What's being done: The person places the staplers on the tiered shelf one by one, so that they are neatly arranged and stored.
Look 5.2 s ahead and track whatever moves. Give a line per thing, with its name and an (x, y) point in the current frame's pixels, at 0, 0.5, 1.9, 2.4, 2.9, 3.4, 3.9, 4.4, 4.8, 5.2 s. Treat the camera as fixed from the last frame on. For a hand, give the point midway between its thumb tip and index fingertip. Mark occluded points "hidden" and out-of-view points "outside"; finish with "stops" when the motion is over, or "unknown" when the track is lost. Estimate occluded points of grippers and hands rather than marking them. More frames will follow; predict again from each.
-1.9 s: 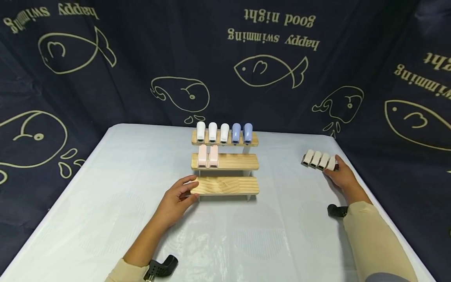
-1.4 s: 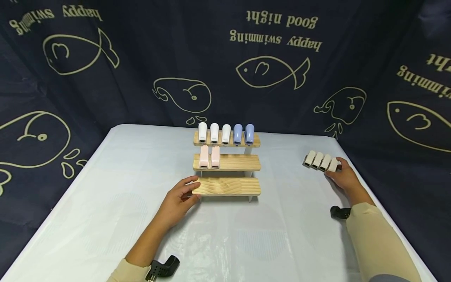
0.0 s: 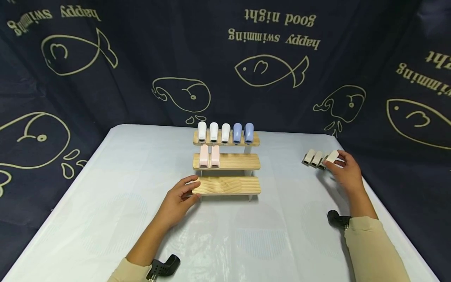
cream mini stapler: (331, 158) (321, 150) (267, 148) (248, 154) (233, 158) (227, 159) stops
right hand: (334, 156) (322, 149) (267, 148) (248, 154) (231, 158) (225, 160) stops

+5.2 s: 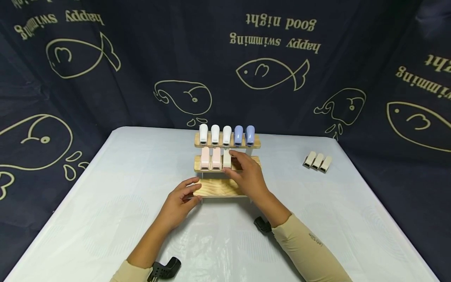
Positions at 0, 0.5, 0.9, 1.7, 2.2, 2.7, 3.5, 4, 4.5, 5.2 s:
cream mini stapler: (326, 164) (326, 164) (326, 164) (326, 164) (326, 164) (326, 164) (326, 163) (326, 163) (330, 162) (316, 157)
right hand: (226, 162) (225, 162) (226, 162) (259, 162) (315, 156) (330, 159) (329, 162) (329, 162) (333, 160) (319, 154)

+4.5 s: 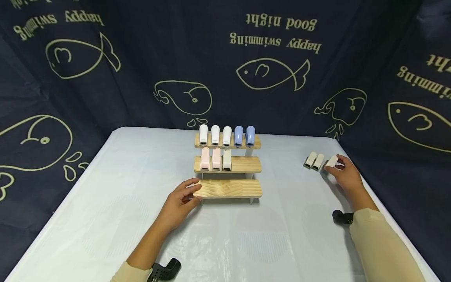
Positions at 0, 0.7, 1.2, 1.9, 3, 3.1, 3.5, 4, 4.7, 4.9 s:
cream mini stapler: (331, 163) (316, 157) (299, 156) (271, 157) (240, 161) stops
right hand: (334, 160) (320, 154) (301, 154) (273, 156) (238, 162) stops

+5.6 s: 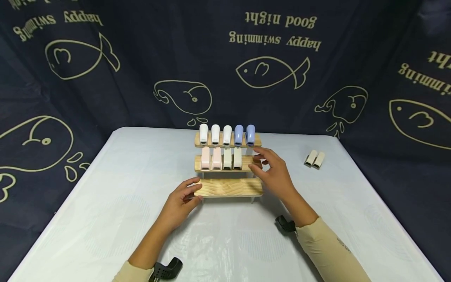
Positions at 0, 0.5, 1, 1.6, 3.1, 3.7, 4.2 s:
cream mini stapler: (319, 160) (319, 160) (319, 160) (319, 159) (322, 159) (300, 155) (273, 153)
right hand: (252, 158) (300, 153) (326, 151) (322, 156) (324, 157) (302, 153) (274, 153)

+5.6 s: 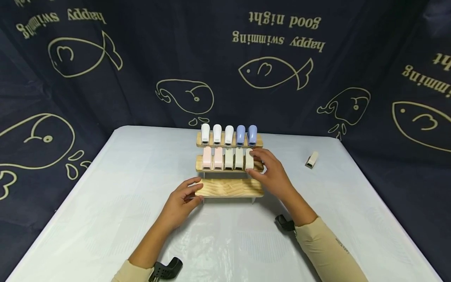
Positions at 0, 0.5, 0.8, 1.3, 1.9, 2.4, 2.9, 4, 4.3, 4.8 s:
cream mini stapler: (312, 160) (312, 160) (312, 160) (312, 160) (312, 160) (312, 159) (312, 159) (307, 155) (299, 154) (279, 155)
right hand: (249, 162) (249, 162) (248, 162) (277, 151) (318, 152) (317, 156) (315, 157) (310, 153) (301, 153) (279, 155)

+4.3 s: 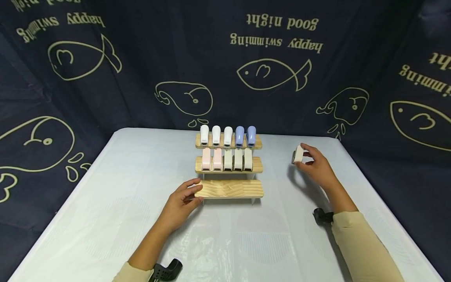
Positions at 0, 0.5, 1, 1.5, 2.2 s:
cream mini stapler: (298, 154) (278, 156) (261, 159) stops
right hand: (300, 153) (279, 155) (261, 160) (257, 162) (258, 161)

